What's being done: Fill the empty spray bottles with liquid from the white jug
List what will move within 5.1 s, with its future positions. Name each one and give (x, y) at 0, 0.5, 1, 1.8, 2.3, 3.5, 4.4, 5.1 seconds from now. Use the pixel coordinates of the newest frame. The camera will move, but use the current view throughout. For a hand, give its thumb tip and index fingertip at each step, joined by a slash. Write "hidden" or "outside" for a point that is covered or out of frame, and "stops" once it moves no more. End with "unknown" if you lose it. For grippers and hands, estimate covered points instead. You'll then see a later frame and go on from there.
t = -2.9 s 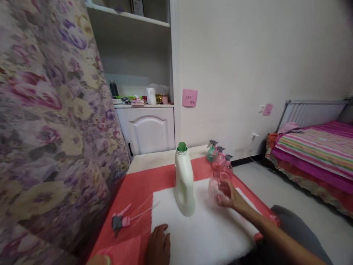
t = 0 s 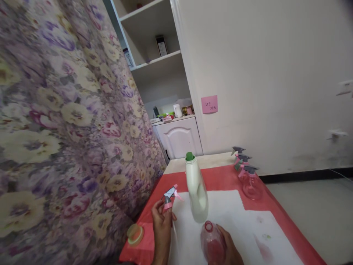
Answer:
clear pink spray bottle body: (212, 242) (212, 241) (212, 241) (213, 242) (215, 245) (222, 249) (224, 250) (222, 254)
grey and pink spray head with tube: (170, 197) (165, 197) (170, 194) (195, 206) (207, 219) (202, 214) stops
left hand: (171, 206)/(163, 202) (171, 206)/(165, 201) (179, 202)/(169, 191) (200, 216)/(201, 208) (213, 228)/(210, 218) (214, 224)/(210, 220) (210, 221)/(209, 215) (206, 221)/(209, 218)
right hand: (216, 257)/(217, 226) (217, 262)/(217, 226) (216, 259)/(217, 225) (214, 260)/(218, 226) (215, 261)/(218, 225) (221, 264)/(228, 231) outside/(233, 235) outside/(227, 237)

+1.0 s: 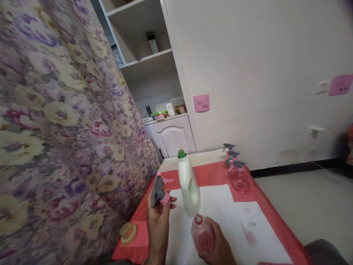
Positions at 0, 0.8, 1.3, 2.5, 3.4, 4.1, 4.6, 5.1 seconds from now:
clear pink spray bottle body: (203, 234) (204, 234) (206, 237) (212, 240) (213, 241) (211, 244) (210, 245) (212, 249)
grey and pink spray head with tube: (160, 191) (185, 201) (197, 213) (191, 208) stops
left hand: (169, 198)/(160, 189) (189, 210)/(191, 204) (203, 221)/(200, 212) (203, 217)/(200, 214) (199, 215)/(200, 209) (196, 215)/(199, 212) (195, 213)/(200, 211) (197, 214)/(202, 214)
right hand: (207, 250)/(208, 219) (205, 252)/(209, 220) (206, 253)/(209, 219) (211, 254)/(217, 223) (216, 261)/(221, 226) (215, 261)/(216, 229) (219, 241)/(211, 236) (218, 241)/(212, 237)

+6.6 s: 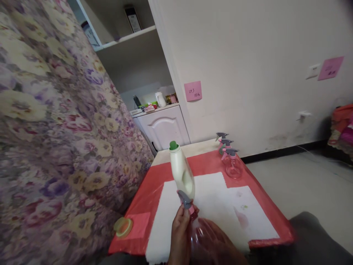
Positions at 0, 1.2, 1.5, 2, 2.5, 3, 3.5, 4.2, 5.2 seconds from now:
clear pink spray bottle body: (206, 240) (204, 227) (204, 228) (199, 232) (196, 236) (196, 235) stops
grey and pink spray head with tube: (186, 201) (196, 204) (197, 203) (197, 203) (194, 204) (195, 200) (197, 198) stops
left hand: (189, 209)/(191, 203) (196, 214)/(197, 205) (194, 215)/(198, 205) (194, 216)/(195, 202) (190, 219)/(189, 203) (191, 209)/(196, 197) (187, 211)/(196, 194) (185, 213)/(193, 195) (184, 213)/(192, 196)
right hand: (210, 240)/(197, 219) (203, 241)/(203, 209) (203, 240)/(203, 209) (200, 219)/(197, 206) (196, 216)/(192, 208) (192, 213)/(190, 208) (191, 214)/(190, 205) stops

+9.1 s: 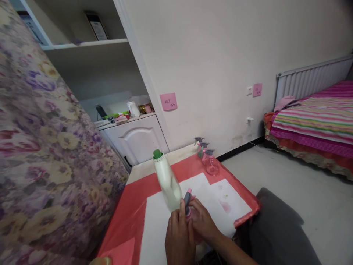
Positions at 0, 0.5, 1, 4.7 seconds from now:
clear pink spray bottle body: (196, 230) (197, 227) (196, 231) (128, 186)
grey and pink spray head with tube: (188, 200) (188, 205) (188, 209) (122, 177)
left hand: (187, 219)/(184, 200) (189, 220)/(184, 209) (191, 216)/(190, 208) (134, 185)/(121, 186)
right hand: (186, 218)/(184, 208) (197, 243)/(195, 210) (197, 245)/(196, 214) (195, 174)/(193, 176)

